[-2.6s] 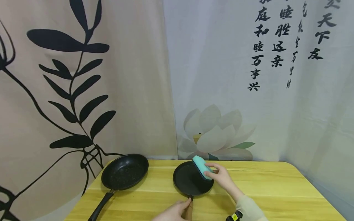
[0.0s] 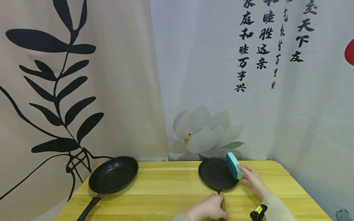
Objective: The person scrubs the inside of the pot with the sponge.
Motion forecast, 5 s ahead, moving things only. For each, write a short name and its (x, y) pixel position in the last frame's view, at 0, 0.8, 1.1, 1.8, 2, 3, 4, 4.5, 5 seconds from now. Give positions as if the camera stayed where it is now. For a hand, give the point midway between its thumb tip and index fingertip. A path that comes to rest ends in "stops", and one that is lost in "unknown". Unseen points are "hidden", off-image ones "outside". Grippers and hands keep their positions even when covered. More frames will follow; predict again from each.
turquoise sponge: (233, 166) (236, 163) (234, 164) (221, 157) (211, 155) (167, 160) (139, 169) (136, 173) (136, 174)
deep black frying pan with black handle: (113, 175) (113, 175) (113, 175) (113, 175) (113, 175) (113, 175) (113, 175) (112, 176) (121, 175)
left hand: (224, 204) (229, 201) (228, 199) (194, 199) (182, 201) (109, 177) (87, 203) (90, 208) unknown
right hand: (235, 165) (238, 163) (236, 162) (221, 155) (211, 154) (167, 158) (138, 170) (134, 175) (135, 176)

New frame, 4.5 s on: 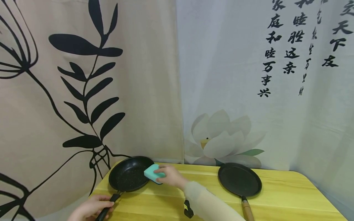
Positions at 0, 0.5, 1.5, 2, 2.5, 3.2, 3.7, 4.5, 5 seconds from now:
turquoise sponge: (154, 174) (154, 174) (177, 178) (196, 180) (208, 180) (208, 180) stops
deep black frying pan with black handle: (132, 174) (140, 175) (156, 175) (173, 178) (184, 178) stops
right hand: (152, 176) (153, 177) (175, 181) (193, 184) (205, 183) stops

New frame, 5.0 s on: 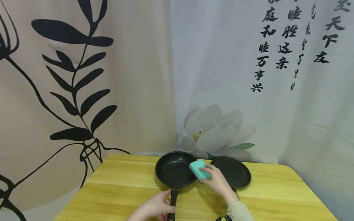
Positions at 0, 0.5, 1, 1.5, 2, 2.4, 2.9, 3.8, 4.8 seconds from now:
turquoise sponge: (199, 171) (199, 170) (198, 170) (195, 171) (192, 174) (190, 178) (188, 179) (180, 180) (171, 175)
right hand: (196, 174) (196, 173) (196, 174) (195, 173) (191, 173) (188, 176) (184, 177) (174, 178) (165, 174)

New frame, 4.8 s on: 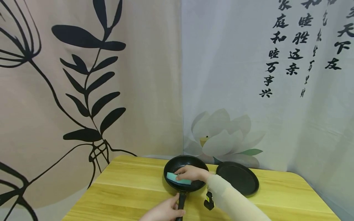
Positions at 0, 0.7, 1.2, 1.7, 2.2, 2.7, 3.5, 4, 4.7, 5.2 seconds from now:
turquoise sponge: (178, 179) (175, 173) (177, 169) (180, 164) (184, 164) (189, 165) (194, 166) (198, 168) stops
right hand: (172, 177) (170, 172) (173, 170) (177, 169) (182, 170) (190, 170) (194, 172) (197, 173) stops

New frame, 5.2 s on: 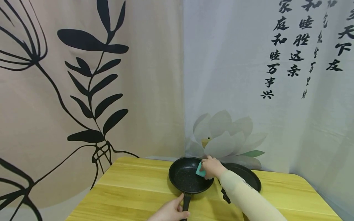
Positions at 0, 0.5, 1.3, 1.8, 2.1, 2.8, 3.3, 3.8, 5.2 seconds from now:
turquoise sponge: (201, 170) (206, 175) (208, 181) (207, 183) (206, 183) (200, 184) (196, 184) (189, 182) (182, 174)
right hand: (199, 175) (203, 176) (204, 179) (202, 182) (200, 183) (193, 183) (187, 182) (180, 179) (175, 170)

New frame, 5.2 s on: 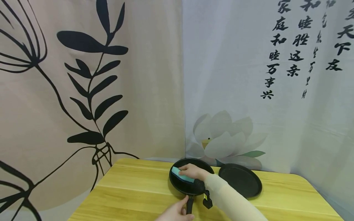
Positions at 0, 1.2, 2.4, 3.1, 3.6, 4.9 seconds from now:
turquoise sponge: (182, 175) (183, 170) (190, 173) (194, 175) (196, 177) (194, 183)
right hand: (175, 171) (178, 168) (185, 173) (187, 174) (189, 176) (187, 182)

